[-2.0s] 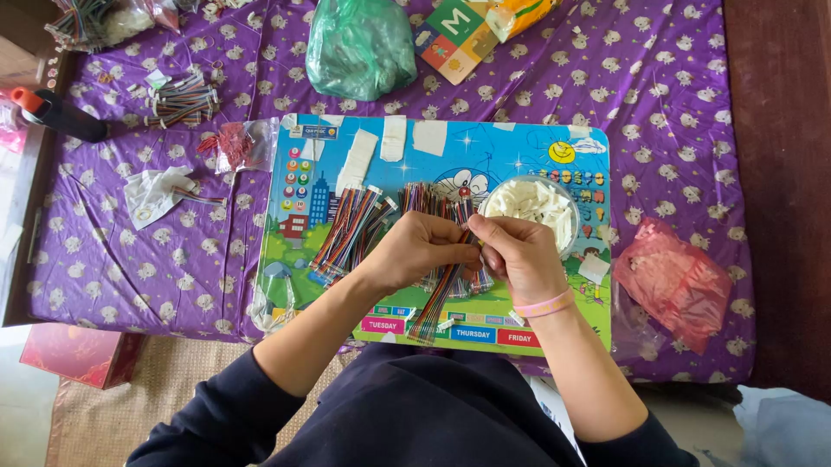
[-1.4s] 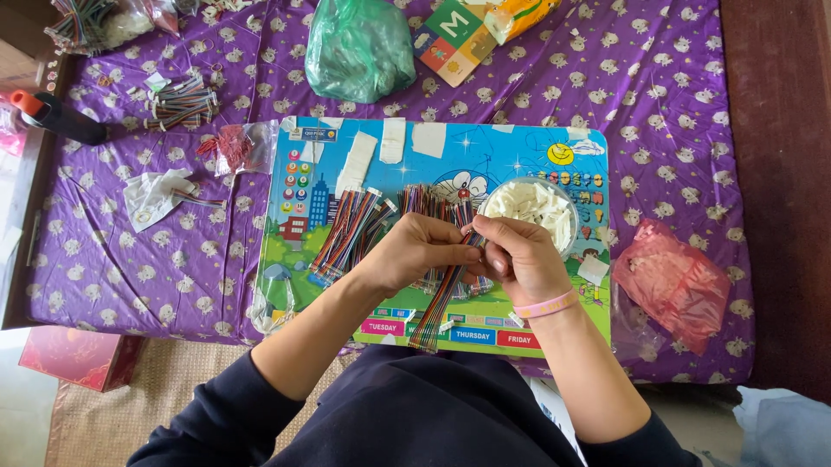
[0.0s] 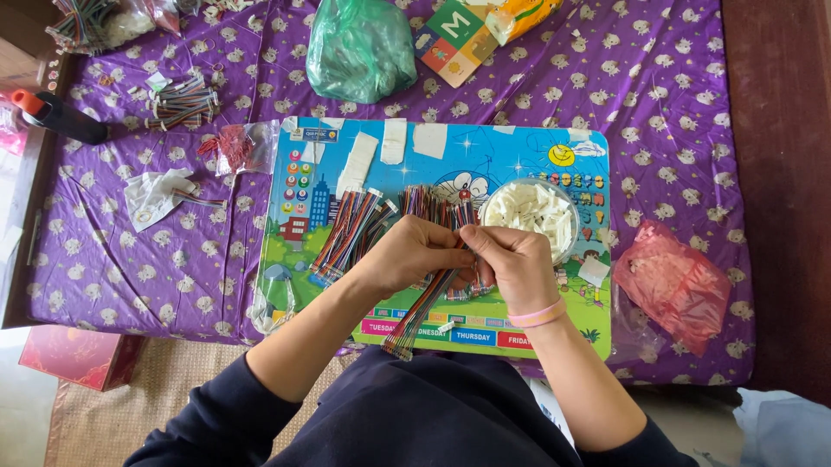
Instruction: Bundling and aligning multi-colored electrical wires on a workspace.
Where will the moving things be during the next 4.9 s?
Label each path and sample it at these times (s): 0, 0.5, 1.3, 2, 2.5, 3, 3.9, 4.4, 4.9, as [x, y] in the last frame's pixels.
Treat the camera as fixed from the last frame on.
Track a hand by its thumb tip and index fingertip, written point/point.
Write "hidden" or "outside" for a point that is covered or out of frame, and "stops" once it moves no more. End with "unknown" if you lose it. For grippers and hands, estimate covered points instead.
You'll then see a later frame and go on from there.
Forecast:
multi-colored wire bundle: [426, 298] [425, 283] [417, 285] [404, 290] [403, 281] stops
left hand: [477, 260]/[474, 264] [472, 241]/[475, 250] [462, 261]/[466, 267] [459, 282]/[460, 290] [461, 280]/[462, 284] [460, 277]/[461, 281] [464, 281]/[459, 287] [445, 277]/[448, 294] [449, 270]/[448, 292]
right hand: [463, 227]/[460, 248] [488, 211]/[476, 263] [489, 247]/[479, 235] [484, 267]/[474, 260] [488, 268]/[477, 262] [488, 266]/[478, 257] [478, 270]/[473, 262] [466, 272]/[463, 269] [463, 272]/[460, 267]

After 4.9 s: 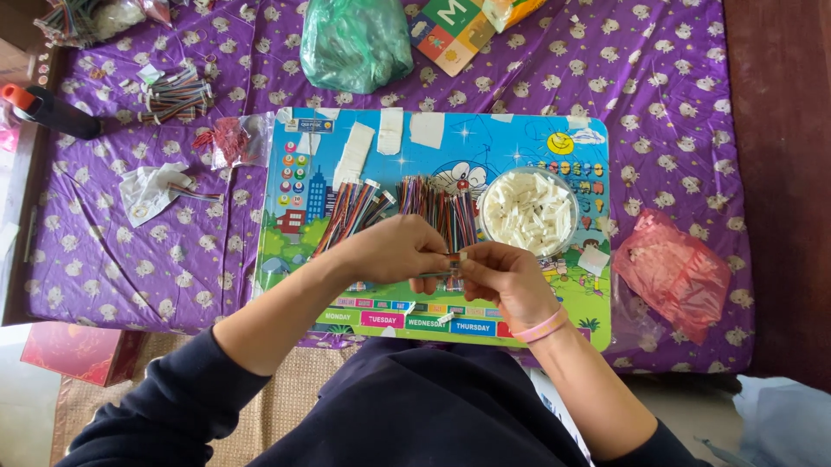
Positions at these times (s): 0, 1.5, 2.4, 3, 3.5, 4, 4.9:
multi-colored wire bundle: [405, 272] [312, 230] stops
multi-colored wire bundle: hidden hidden [471, 236] [477, 212] [448, 215] [440, 239] [444, 294]
small white plastic connector: [462, 258] [326, 190] stops
left hand: [448, 262]/[448, 283] [439, 256]/[440, 248] [461, 276]/[463, 274] [469, 251]/[481, 252] [469, 232]/[473, 240] [431, 177]/[443, 183] [481, 254]/[478, 256]
right hand: [463, 264]/[460, 259] [510, 283]/[501, 283] [467, 277]/[485, 276] [460, 269]/[457, 275] [457, 276]/[471, 291] [455, 294]/[464, 304] [483, 212]/[495, 259]

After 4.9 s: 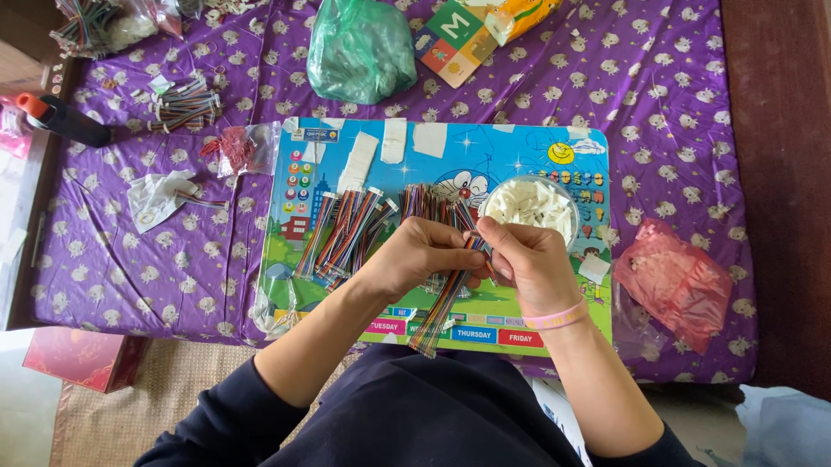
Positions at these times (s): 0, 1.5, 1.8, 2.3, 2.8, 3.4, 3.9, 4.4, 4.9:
multi-colored wire bundle: [444, 298] [438, 299] [433, 302] [420, 284] [414, 302] [405, 295] [401, 291] stops
small white plastic connector: hidden hidden hidden [493, 264] [484, 267] [473, 270] [474, 282] stops
left hand: [480, 259]/[478, 262] [485, 257]/[484, 267] [482, 262]/[481, 268] [465, 244]/[469, 249] [467, 281]/[470, 285] [456, 282]/[461, 286] [453, 293]/[458, 294] stops
right hand: [483, 218]/[494, 264] [477, 217]/[482, 258] [480, 222]/[477, 252] [502, 240]/[484, 219] [476, 274]/[469, 254] [479, 284]/[471, 269] stops

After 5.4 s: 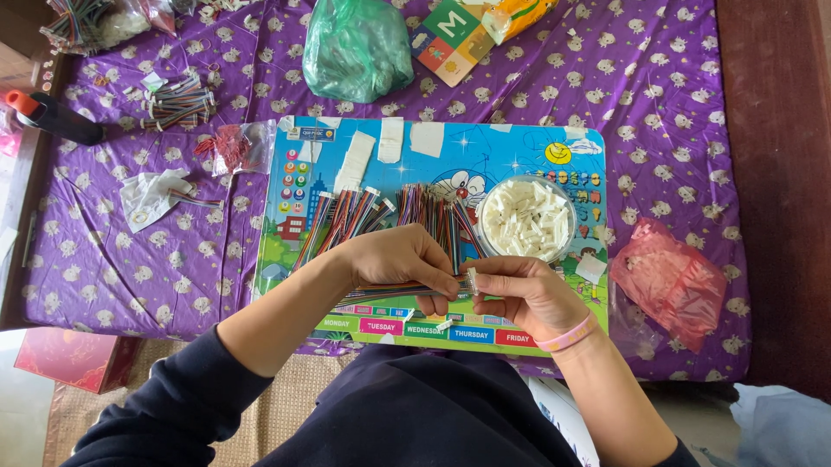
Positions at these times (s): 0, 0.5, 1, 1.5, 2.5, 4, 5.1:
multi-colored wire bundle: [400, 289] [398, 289] [392, 295] [405, 287] [410, 275] [396, 264] [387, 263]
small white plastic connector: [471, 280] [471, 277] [465, 277] [474, 269] [479, 263] [469, 257] [449, 259]
left hand: [456, 294]/[459, 295] [456, 290]/[457, 291] [456, 290]/[453, 297] [449, 256]/[450, 270] [447, 266]/[448, 286] [454, 257]/[446, 277] [432, 250]/[428, 264]
right hand: [478, 282]/[466, 269] [476, 283]/[468, 271] [465, 284]/[463, 275] [477, 274]/[471, 268] [480, 270]/[474, 262] [470, 263]/[468, 256] [461, 264]/[454, 260]

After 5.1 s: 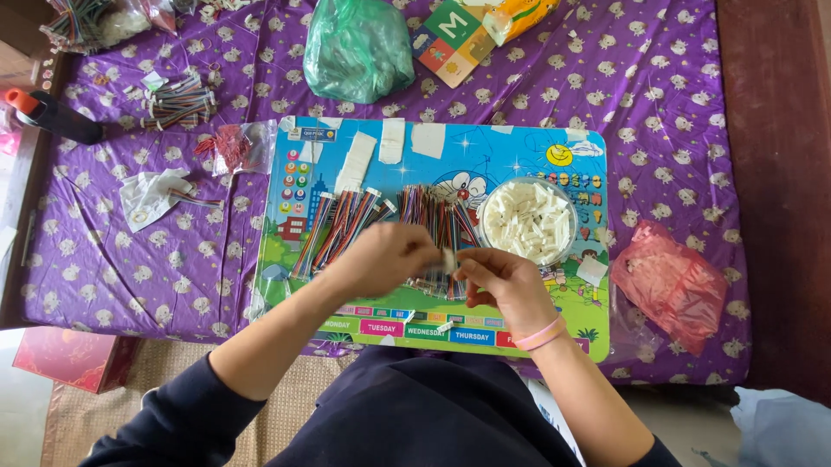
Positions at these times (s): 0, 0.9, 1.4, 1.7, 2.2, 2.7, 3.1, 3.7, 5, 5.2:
multi-colored wire bundle: [387, 265] [323, 233] stops
multi-colored wire bundle: [467, 230] [476, 245] [470, 249] [460, 222] [459, 213] [458, 204] [444, 226] [439, 284] [434, 290] [428, 291]
small white plastic connector: [449, 261] [347, 197] stops
left hand: [432, 252]/[429, 265] [452, 267]/[449, 266] [462, 283]/[455, 289] [464, 263]/[460, 273] [466, 250]/[471, 264] [471, 219]/[479, 226] [447, 176]/[458, 185] [486, 242]/[484, 252] [486, 245]/[484, 263] [479, 245]/[479, 258]
right hand: [461, 265]/[455, 261] [486, 279]/[504, 272] [487, 272]/[485, 285] [474, 263]/[471, 288] [466, 272]/[466, 289] [466, 263]/[473, 282] [463, 262]/[458, 284] [481, 200]/[502, 253] [480, 211]/[509, 271] [481, 213]/[494, 272]

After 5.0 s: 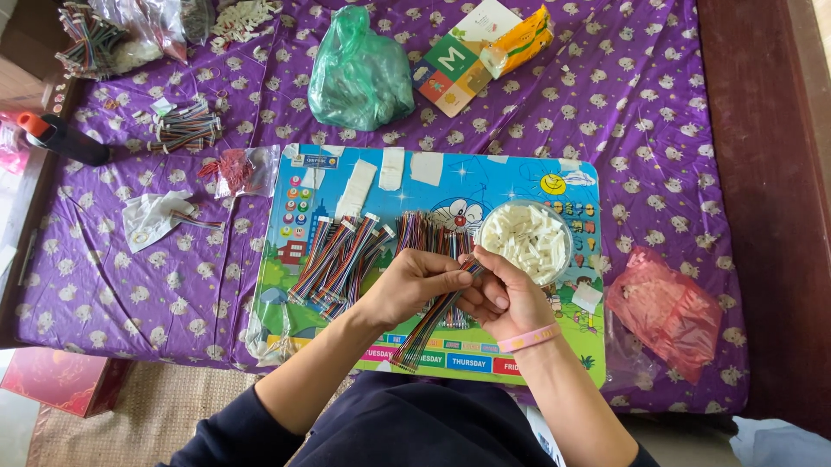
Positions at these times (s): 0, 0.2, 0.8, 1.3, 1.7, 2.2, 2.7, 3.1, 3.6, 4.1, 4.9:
multi-colored wire bundle: [431, 319] [425, 320] [416, 301] [408, 321] [404, 324] [402, 310] [399, 309] stops
small white plastic connector: hidden hidden [489, 275] [481, 289] [474, 301] [476, 299] [473, 298] stops
left hand: [482, 275]/[480, 293] [475, 274]/[475, 288] [461, 265]/[465, 268] [464, 304]/[467, 308] [463, 316]/[466, 319] [460, 311]/[459, 313] [458, 311]/[459, 315] stops
right hand: [476, 241]/[504, 301] [477, 243]/[490, 301] [484, 279]/[475, 244] [472, 310]/[460, 292] [472, 306]/[465, 293] [486, 300]/[473, 286] [486, 301]/[472, 285] [483, 301]/[473, 285] [478, 305]/[469, 292] stops

